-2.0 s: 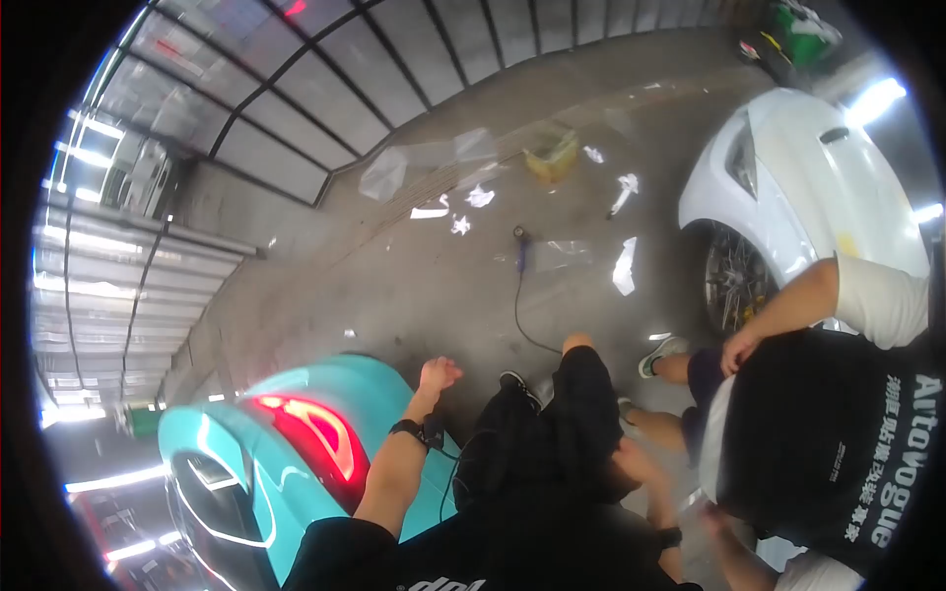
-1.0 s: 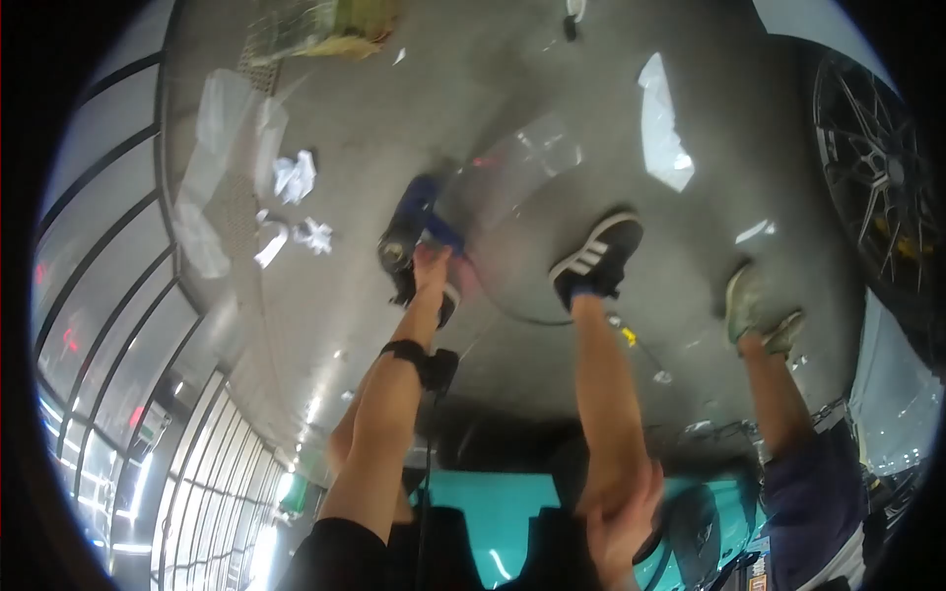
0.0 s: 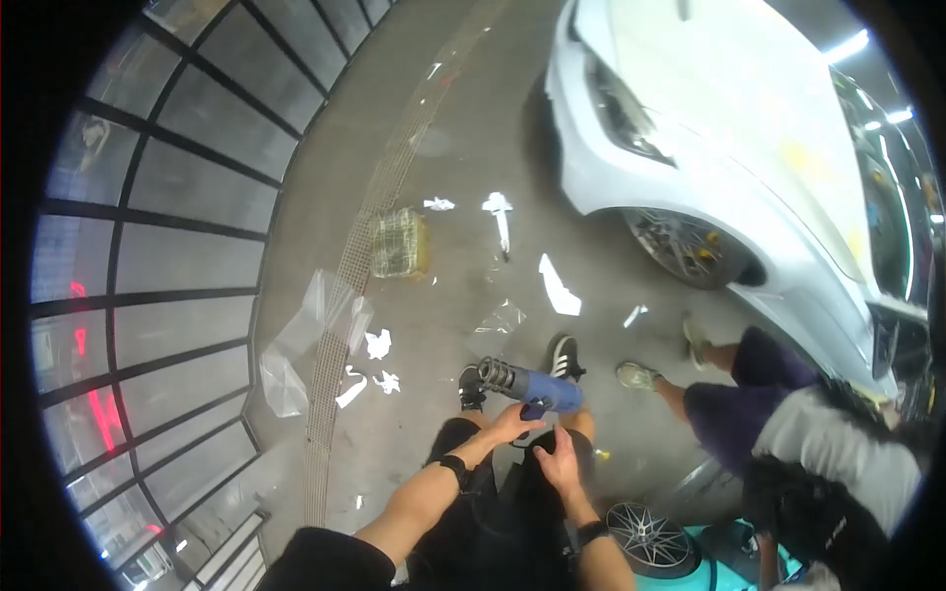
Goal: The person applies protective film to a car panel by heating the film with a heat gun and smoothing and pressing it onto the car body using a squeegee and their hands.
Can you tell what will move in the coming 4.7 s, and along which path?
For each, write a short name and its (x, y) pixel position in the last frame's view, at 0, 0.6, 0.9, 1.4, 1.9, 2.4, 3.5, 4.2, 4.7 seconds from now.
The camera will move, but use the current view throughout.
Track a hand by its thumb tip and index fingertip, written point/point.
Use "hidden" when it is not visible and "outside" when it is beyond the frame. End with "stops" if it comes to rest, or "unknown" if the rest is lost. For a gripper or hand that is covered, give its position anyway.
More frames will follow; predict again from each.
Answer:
blue heat gun: (535, 387) (583, 505) (651, 538) (701, 534) (822, 480) (883, 464) (872, 465) (854, 420) (800, 384)
left hand: (546, 423)/(537, 410) (556, 498)/(548, 491) (625, 547)/(625, 538) (676, 542)/(680, 531) (824, 490)/(829, 486) (834, 496)/(839, 479) (817, 412)/(815, 408) (753, 430)/(745, 426) (775, 348)/(773, 344)
right hand: (536, 446)/(557, 424) (571, 525)/(574, 506) (636, 540)/(628, 527) (693, 536)/(689, 528) (818, 474)/(821, 467) (874, 481)/(892, 447) (867, 470)/(866, 465) (853, 429)/(859, 413) (799, 395)/(805, 382)

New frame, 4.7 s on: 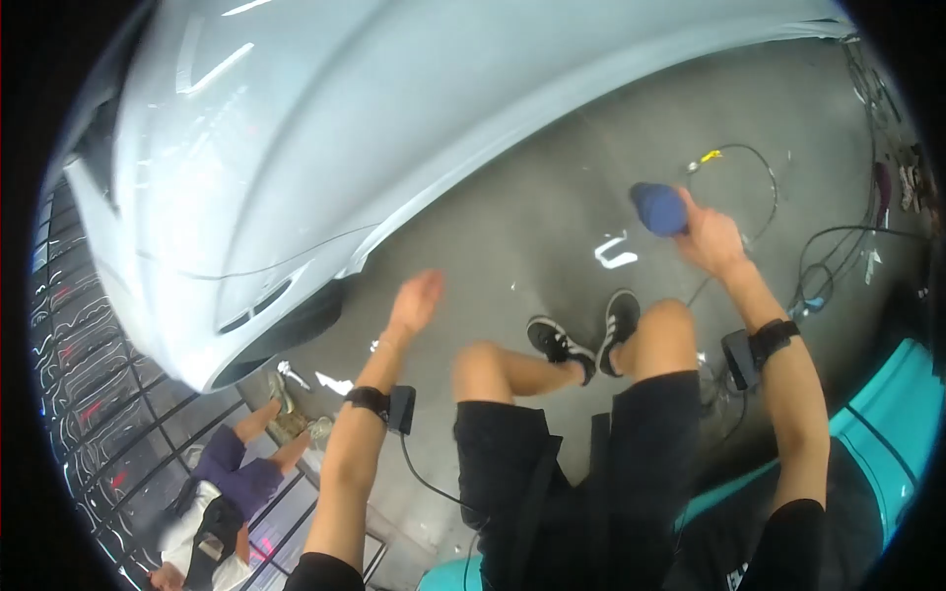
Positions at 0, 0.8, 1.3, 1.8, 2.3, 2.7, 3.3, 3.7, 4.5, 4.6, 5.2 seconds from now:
blue heat gun: (659, 208) (679, 217) stops
left hand: (435, 283)/(436, 272) (460, 67)/(475, 16) (468, 74)/(490, 29) (469, 74)/(487, 34) (455, 95)/(467, 53) (449, 101)/(467, 64) (446, 168)/(455, 149) (495, 373)/(498, 372) (456, 401)/(459, 409) (449, 400)/(455, 404) (528, 373)/(535, 376)
right hand: (685, 232)/(675, 182) (670, 328)/(669, 317) (626, 331)/(612, 312) (587, 329)/(578, 309) (600, 336)/(594, 316) (622, 346)/(619, 327) (644, 345)/(643, 328) (649, 337)/(648, 321) (415, 71)/(367, 67) (419, 71)/(374, 65) (433, 67)/(377, 78)

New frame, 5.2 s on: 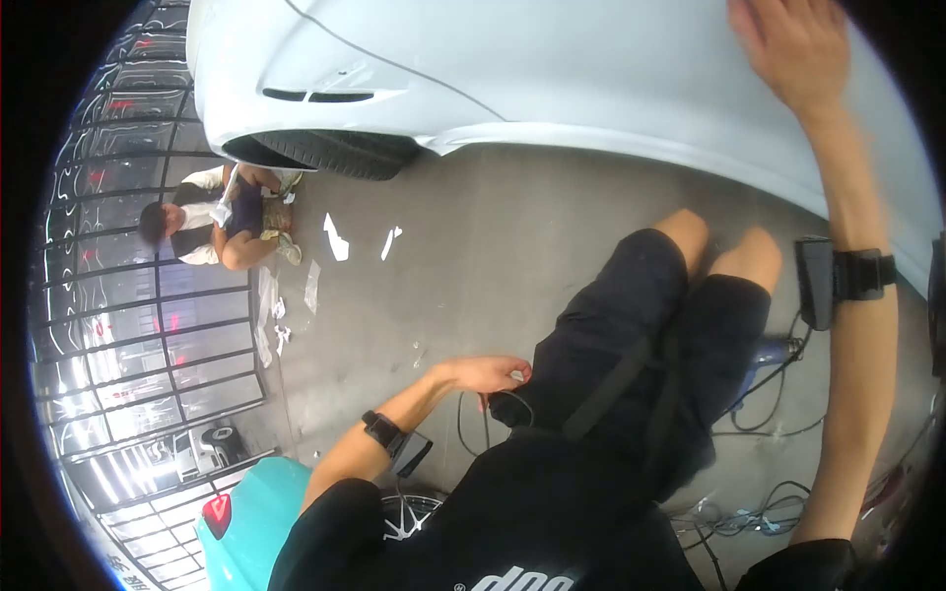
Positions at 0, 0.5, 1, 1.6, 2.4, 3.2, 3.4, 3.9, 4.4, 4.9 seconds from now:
pink squeegee: hidden hidden hidden hidden hidden hidden hidden (868, 298) (909, 281) (879, 254)
left hand: (523, 372)/(526, 381) (603, 341)/(607, 333) (644, 312)/(642, 315) (601, 350)/(613, 335) (439, 317)/(458, 307) unknown
right hand: outside outside outside outside (754, 10)/outside unknown

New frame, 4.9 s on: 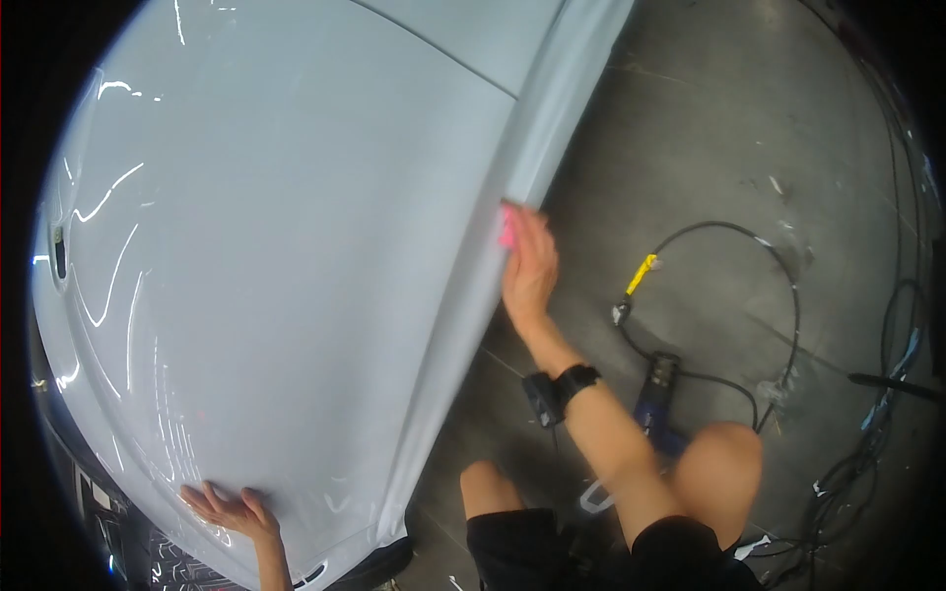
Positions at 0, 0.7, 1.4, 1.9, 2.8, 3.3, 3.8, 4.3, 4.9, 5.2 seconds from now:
pink squeegee: (508, 225) (500, 241) (460, 340) (419, 483) (420, 491) (404, 487) (431, 466) (419, 467) (395, 507) (387, 533)
pale protective film strip: (475, 288) (475, 288) (475, 288) (475, 288) (475, 288) (475, 288) (409, 451) (412, 466) (416, 469) (410, 457)
left hand: (239, 485)/(199, 478) (233, 482)/(193, 476) (267, 537)/(246, 530) (268, 541)/(249, 536) (263, 534)/(252, 531) (379, 559)/(376, 553) (373, 542)/(375, 540) (412, 570)/(411, 568) (395, 567)/(393, 562) (378, 551)/(380, 547)
right hand: (520, 240)/(516, 209) (507, 253)/(502, 221) (461, 341)/(457, 327) (436, 485)/(420, 479) (420, 491)/(414, 487) (400, 488)/(398, 480) (423, 465)/(418, 455) (413, 468)/(413, 459) (392, 510)/(390, 501) (386, 534)/(381, 527)

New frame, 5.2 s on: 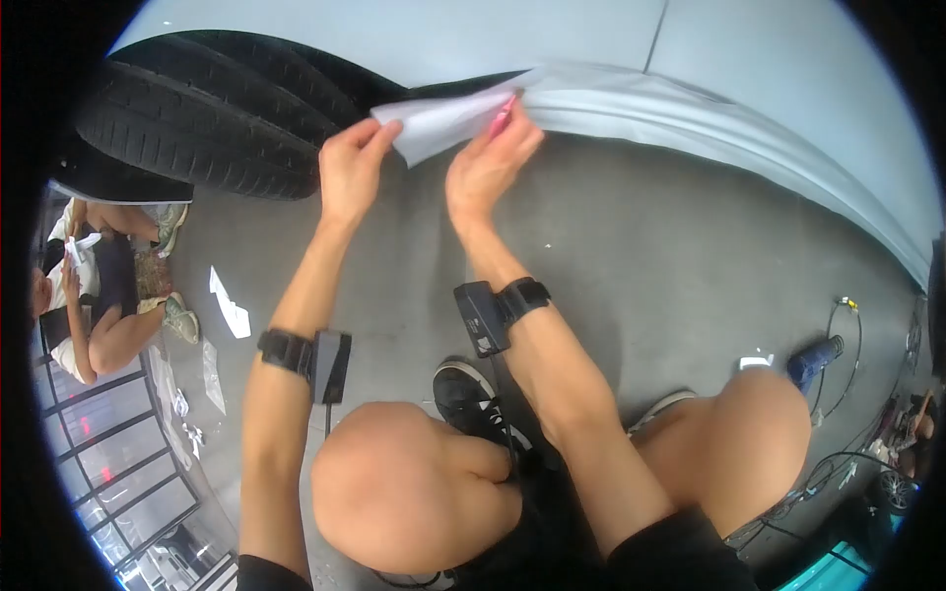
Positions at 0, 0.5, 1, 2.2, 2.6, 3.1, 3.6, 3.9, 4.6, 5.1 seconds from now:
pink squeegee: (503, 117) (668, 153) (502, 117) (769, 182) (791, 188) (783, 191) (783, 201) (778, 204) (788, 208) (803, 217)
pale protective film strip: (628, 106) (618, 106) (617, 110) (689, 121) (689, 121) (713, 126) (752, 142) (752, 142) (756, 141) (792, 165)
left hand: (395, 123)/(394, 125) (395, 97)/(392, 104) (397, 115)/(393, 129) (728, 165)/(749, 126) (723, 136)/(732, 103) (696, 96)/(709, 106) (690, 166)/(734, 123) (692, 164)/(732, 118) (714, 114)/(710, 107) (761, 155)/(773, 136)
right hand: (495, 118)/(515, 95) (676, 141)/(675, 144) (498, 100)/(499, 102) (786, 183)/(779, 177) (805, 188)/(796, 179) (800, 193)/(792, 186) (797, 202)/(790, 196) (792, 205)/(785, 198) (802, 210)/(794, 201) (816, 222)/(809, 213)

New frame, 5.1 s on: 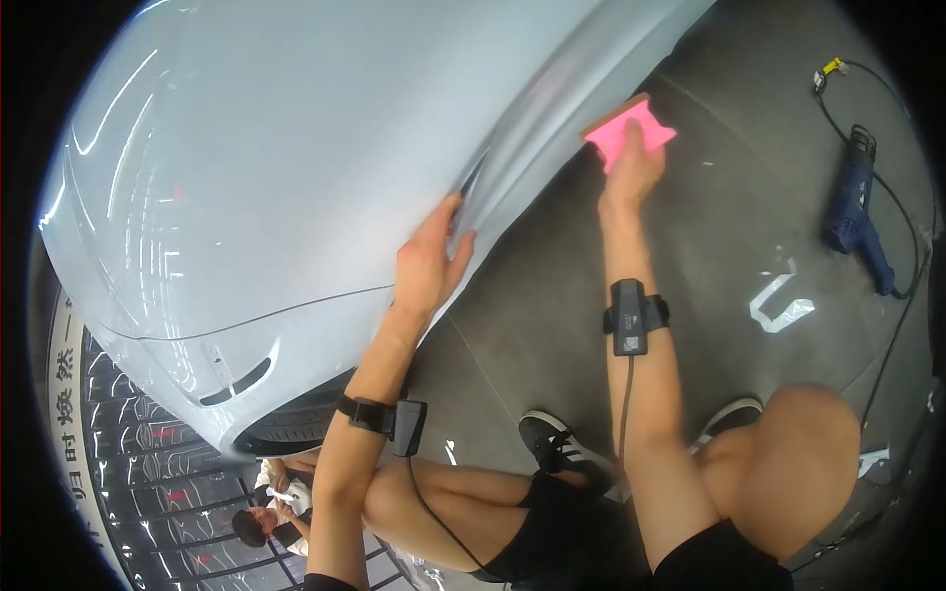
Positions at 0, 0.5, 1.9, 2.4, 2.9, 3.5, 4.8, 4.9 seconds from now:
pink squeegee: (627, 133) (634, 116) (558, 149) (584, 136) (487, 239) (526, 194) (441, 292) (455, 269)
pale protective film strip: (517, 163) (544, 141) (523, 160) (504, 177) (499, 190) (451, 257) (455, 267) (470, 250)
left hand: (470, 229)/(460, 203) (492, 210)/(497, 202) (471, 190)/(472, 185) (441, 239)/(432, 242) (435, 244)/(432, 243) (405, 281)/(403, 286) (409, 287)/(406, 278) (409, 286)/(406, 276)
right hand: (636, 119)/(635, 114) (639, 98)/(638, 92) (559, 133)/(565, 130) (575, 118)/(577, 122) (479, 229)/(487, 228) (516, 179)/(522, 176) (437, 281)/(439, 289) (455, 255)/(453, 264)

